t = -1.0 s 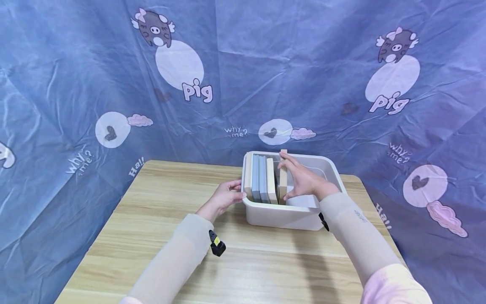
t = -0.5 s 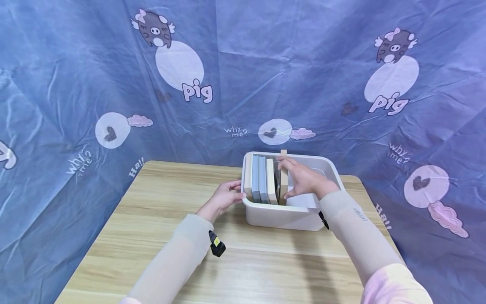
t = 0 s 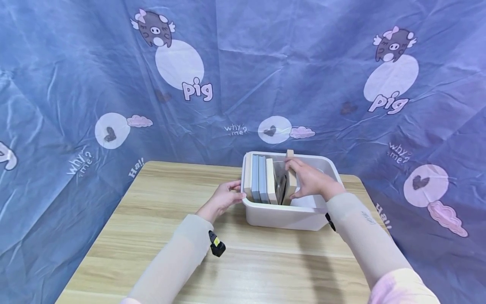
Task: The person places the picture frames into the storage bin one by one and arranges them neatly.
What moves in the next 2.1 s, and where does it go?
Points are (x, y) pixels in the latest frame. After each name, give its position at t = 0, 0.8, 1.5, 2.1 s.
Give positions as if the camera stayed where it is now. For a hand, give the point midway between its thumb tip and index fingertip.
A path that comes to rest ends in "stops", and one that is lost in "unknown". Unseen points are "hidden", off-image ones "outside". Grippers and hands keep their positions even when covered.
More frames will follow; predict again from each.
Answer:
light brown wooden picture frame: (290, 178) (290, 182) (280, 182) (279, 182)
right hand: (293, 186) (294, 191) (285, 192) (285, 192)

